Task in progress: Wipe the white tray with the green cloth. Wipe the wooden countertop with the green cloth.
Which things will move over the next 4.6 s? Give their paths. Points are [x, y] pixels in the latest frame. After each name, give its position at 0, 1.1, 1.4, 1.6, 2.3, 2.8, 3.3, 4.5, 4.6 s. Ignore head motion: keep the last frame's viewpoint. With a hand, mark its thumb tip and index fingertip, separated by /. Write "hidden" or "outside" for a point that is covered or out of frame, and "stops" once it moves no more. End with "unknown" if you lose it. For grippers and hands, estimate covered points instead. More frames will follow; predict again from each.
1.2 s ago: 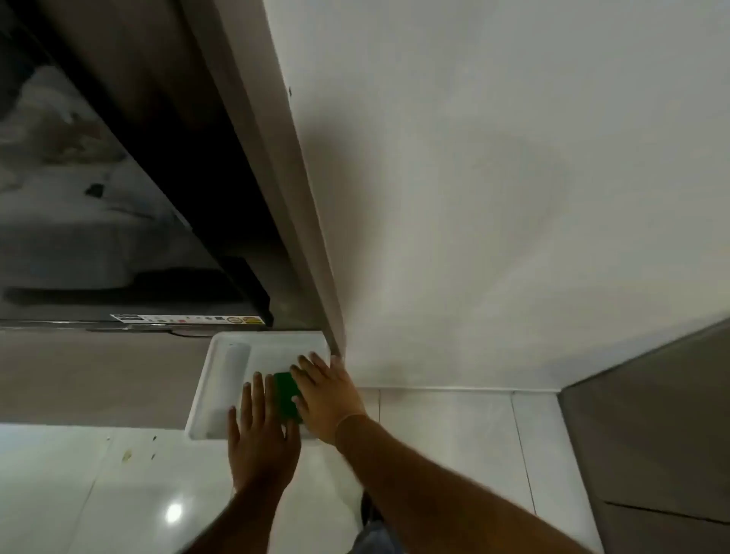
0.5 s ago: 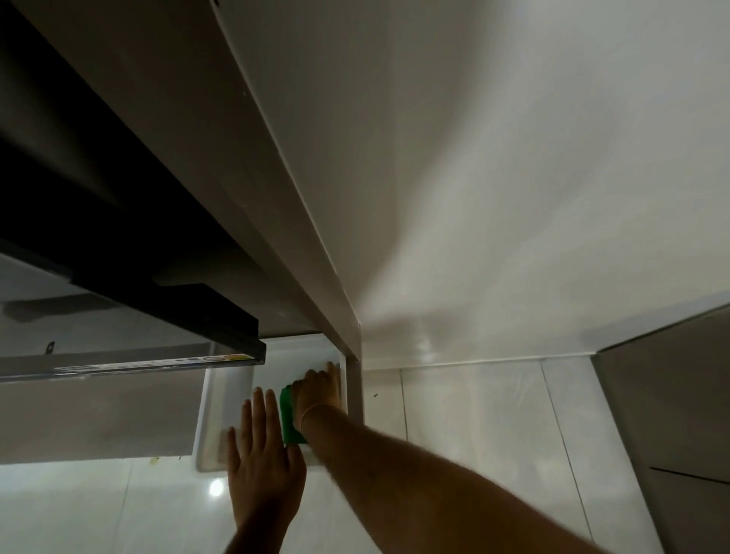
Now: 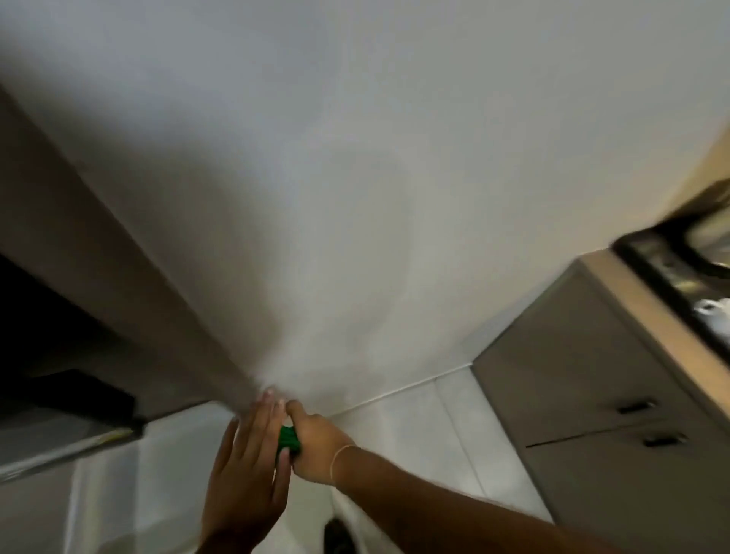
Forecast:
green cloth: [290, 440] outside outside outside outside outside outside outside outside
left hand: [283, 450]/[279, 405] outside outside outside outside outside outside outside outside
right hand: [295, 451]/[289, 413] outside outside outside outside outside outside outside outside

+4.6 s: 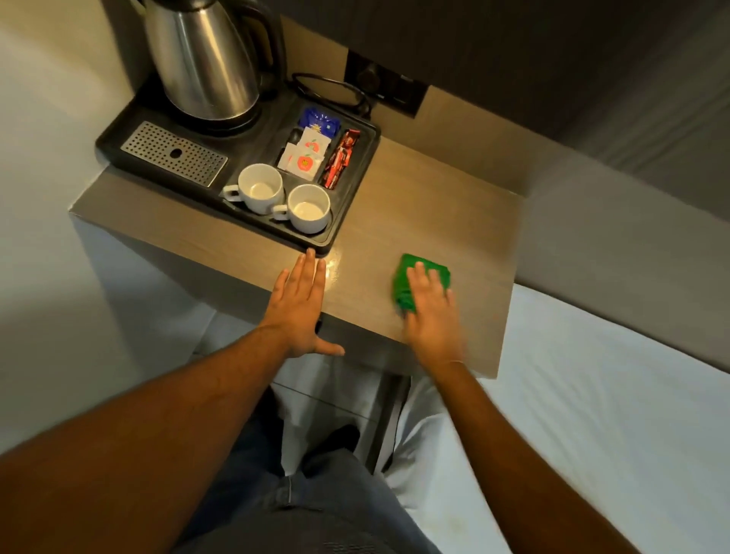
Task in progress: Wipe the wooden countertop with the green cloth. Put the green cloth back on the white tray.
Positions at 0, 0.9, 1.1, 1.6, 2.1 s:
green cloth: [421, 281] [485, 311] [475, 290] [392, 224] [58, 271]
left hand: [348, 350]/[317, 258] [326, 350]/[315, 256] [327, 349]/[315, 255] [311, 271]/[314, 215] [47, 374]/outside
right hand: [411, 311]/[416, 267] [468, 332]/[486, 297] [446, 301]/[476, 274] [394, 243]/[402, 208] [97, 300]/[64, 251]

